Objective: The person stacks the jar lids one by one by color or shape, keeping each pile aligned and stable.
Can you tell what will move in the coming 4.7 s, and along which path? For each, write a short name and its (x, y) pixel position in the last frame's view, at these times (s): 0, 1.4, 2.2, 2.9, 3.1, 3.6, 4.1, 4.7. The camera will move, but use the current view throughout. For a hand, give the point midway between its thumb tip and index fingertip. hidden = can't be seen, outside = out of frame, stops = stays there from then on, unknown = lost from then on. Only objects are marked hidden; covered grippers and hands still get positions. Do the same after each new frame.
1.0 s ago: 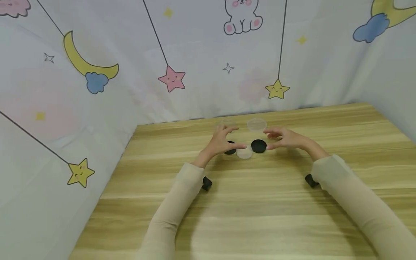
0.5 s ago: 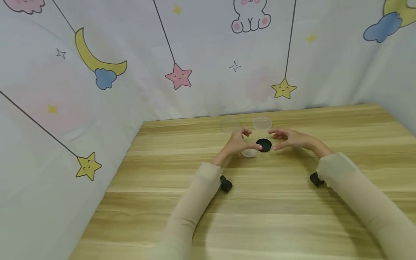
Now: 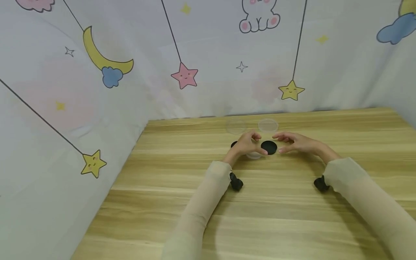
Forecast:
black jar lid: (269, 147) (271, 145) (283, 152) (283, 156) (284, 155) (288, 157) stops
left hand: (260, 145) (264, 145) (273, 153) (275, 156) (275, 156) (274, 149) (253, 138) (227, 139)
right hand: (271, 144) (270, 143) (281, 149) (282, 154) (282, 154) (283, 146) (266, 131) (242, 135)

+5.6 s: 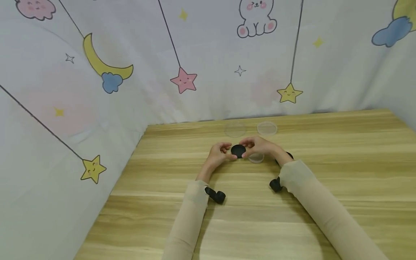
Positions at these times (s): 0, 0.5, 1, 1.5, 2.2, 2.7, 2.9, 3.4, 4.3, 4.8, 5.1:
black jar lid: (239, 151) (238, 150) (236, 147) (246, 138) (284, 142) (288, 150) (288, 153) (286, 155) stops
left hand: (231, 150) (230, 150) (229, 147) (237, 138) (276, 141) (281, 148) (280, 150) (279, 152) stops
right hand: (237, 147) (236, 147) (234, 145) (244, 136) (282, 140) (286, 147) (285, 150) stops

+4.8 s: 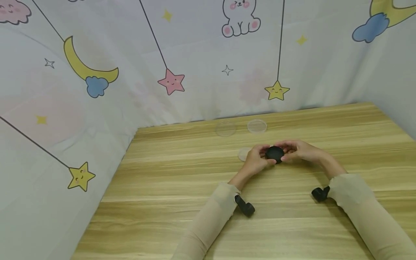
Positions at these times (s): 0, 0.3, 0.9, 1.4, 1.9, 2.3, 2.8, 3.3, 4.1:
left hand: (268, 152) (268, 151) (256, 138) (220, 128) (211, 128) (214, 129) (217, 130) (220, 133) (214, 121)
right hand: (273, 150) (273, 150) (273, 139) (247, 112) (231, 120) (230, 126) (230, 130) (229, 130) (226, 119)

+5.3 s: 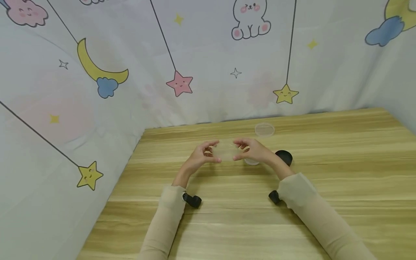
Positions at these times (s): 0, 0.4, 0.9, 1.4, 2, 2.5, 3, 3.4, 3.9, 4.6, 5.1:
large clear lid: (226, 150) (226, 157) (227, 160) stops
medium translucent lid: (265, 130) (265, 130) (265, 130) (265, 130) (265, 130) (265, 130) (265, 130) (265, 130) (266, 130) (268, 120) (265, 105)
left hand: (216, 149) (218, 157) (219, 159) (218, 160) (218, 156) (234, 126) (252, 124) (256, 131) (256, 131) (259, 118) (254, 105)
right hand: (230, 148) (229, 155) (230, 158) (230, 159) (232, 150) (258, 116) (269, 122) (267, 130) (266, 129) (272, 117) (269, 104)

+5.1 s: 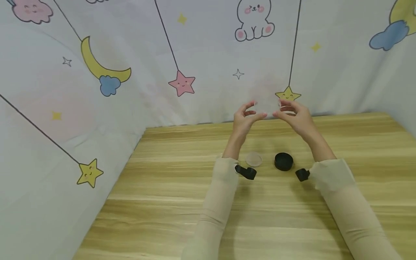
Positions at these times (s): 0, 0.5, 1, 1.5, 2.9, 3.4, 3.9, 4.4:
medium translucent lid: (268, 107) (265, 98) (242, 103) (227, 128) (227, 161) (226, 162) stops
left hand: (256, 107) (251, 101) (230, 106) (216, 129) (219, 160) (219, 161) (219, 161) (220, 152)
right hand: (271, 106) (268, 99) (245, 104) (230, 129) (230, 160) (230, 160) (230, 158) (237, 143)

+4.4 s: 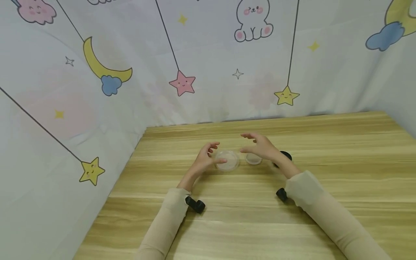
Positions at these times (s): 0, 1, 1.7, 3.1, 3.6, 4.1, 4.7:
small translucent white lid: (254, 158) (254, 158) (254, 157) (252, 147) (239, 146) (228, 153) (226, 159)
left hand: (219, 150) (244, 152) (246, 154) (243, 145) (231, 143) (221, 151) (218, 159)
right hand: (237, 141) (247, 149) (250, 154) (250, 144) (239, 142) (229, 149) (225, 158)

